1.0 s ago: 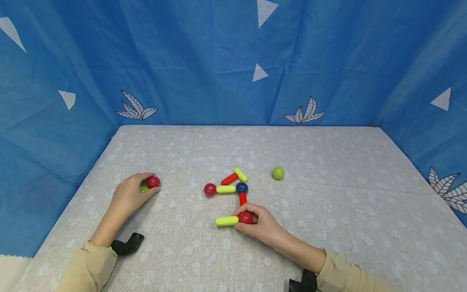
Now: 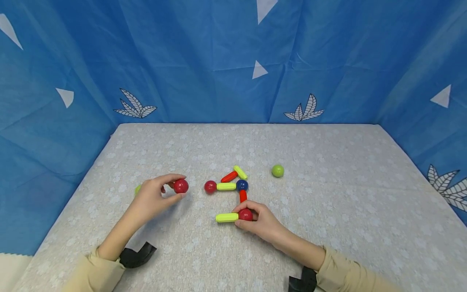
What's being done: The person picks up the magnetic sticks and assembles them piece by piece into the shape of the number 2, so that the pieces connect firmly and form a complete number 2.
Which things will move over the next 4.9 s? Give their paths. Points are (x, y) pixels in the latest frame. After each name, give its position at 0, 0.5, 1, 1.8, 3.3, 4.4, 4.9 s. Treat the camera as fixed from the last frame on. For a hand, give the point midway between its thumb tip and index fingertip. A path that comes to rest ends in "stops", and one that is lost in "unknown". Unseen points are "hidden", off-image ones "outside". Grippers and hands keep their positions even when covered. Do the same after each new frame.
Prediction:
red magnetic ball: (181, 187) (204, 210) (209, 216) (207, 217) (214, 223) stops
left hand: (181, 188) (207, 212) (213, 221) (211, 222) (199, 190) (233, 179) (238, 177)
right hand: (233, 221) (233, 220) (233, 219) (235, 212) (222, 225) stops

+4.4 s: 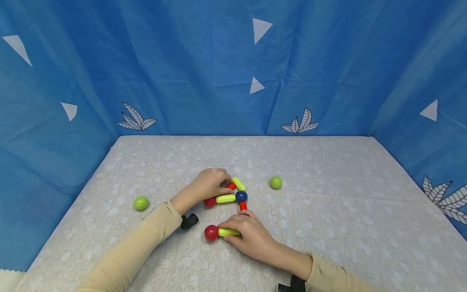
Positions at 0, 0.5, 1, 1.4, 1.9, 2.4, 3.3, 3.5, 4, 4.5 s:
magnetic stick and ball assembly: (233, 213) (234, 213) (234, 213) (234, 213) (235, 210) (238, 205) stops
red magnetic ball: (212, 233) (212, 233) (211, 232) (212, 232) (212, 228) (216, 220) (218, 218) stops
red magnetic stick: (231, 186) (232, 184) (215, 181) (185, 210) (195, 224) (202, 237) (212, 237) (214, 236) stops
left hand: (231, 189) (236, 187) (217, 184) (189, 213) (199, 229) (207, 234) (215, 233) (217, 230) (218, 221) (218, 220)
right hand: (219, 236) (219, 236) (219, 236) (219, 235) (220, 231) (224, 225) (225, 222) stops

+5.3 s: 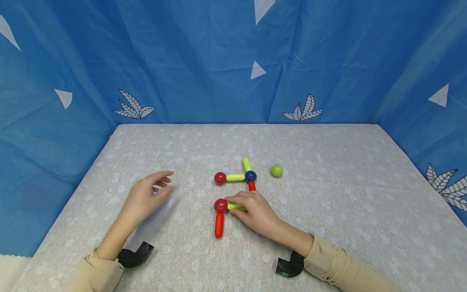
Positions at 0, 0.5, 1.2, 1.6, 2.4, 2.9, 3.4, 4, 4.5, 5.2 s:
green magnetic ball: (142, 192) (143, 191) (184, 202) (206, 235) (217, 243) stops
left hand: (171, 182) (145, 193) (186, 206) (209, 237) (219, 244) stops
right hand: (226, 208) (226, 208) (226, 208) (226, 207) (227, 205) (227, 205) (227, 206) (249, 169) stops

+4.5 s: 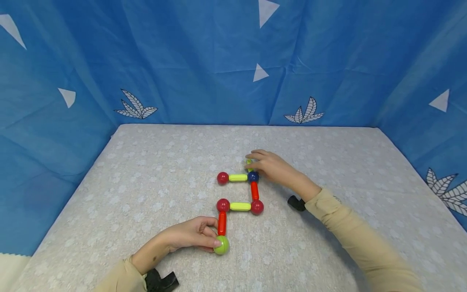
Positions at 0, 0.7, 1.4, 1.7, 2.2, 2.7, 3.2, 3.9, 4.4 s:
yellow magnetic stick: (250, 165) (253, 167) (256, 166) (256, 167) (258, 166) (260, 161) (263, 160) (251, 208) (242, 237)
right hand: (251, 171) (252, 172) (252, 173) (252, 173) (251, 173) (252, 165) (258, 160) (247, 207) (236, 238)

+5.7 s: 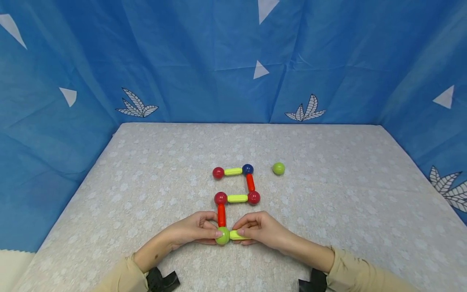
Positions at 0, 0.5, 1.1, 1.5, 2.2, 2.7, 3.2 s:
red magnetic ball: (221, 199) (221, 199) (221, 199) (221, 199) (221, 199) (221, 199) (221, 189)
red magnetic stick: (222, 216) (222, 216) (222, 216) (222, 216) (222, 216) (222, 216) (222, 205)
green magnetic ball: (222, 235) (221, 234) (222, 232) (221, 231) (222, 231) (221, 230) (221, 222)
yellow magnetic stick: (240, 234) (241, 230) (241, 230) (241, 230) (241, 230) (240, 228) (240, 222)
green magnetic ball: (278, 169) (278, 169) (279, 169) (277, 182) (260, 221) stops
left hand: (222, 234) (222, 232) (221, 230) (221, 228) (221, 228) (220, 227) (220, 217)
right hand: (234, 234) (267, 183) (276, 169) (273, 184) (256, 220) stops

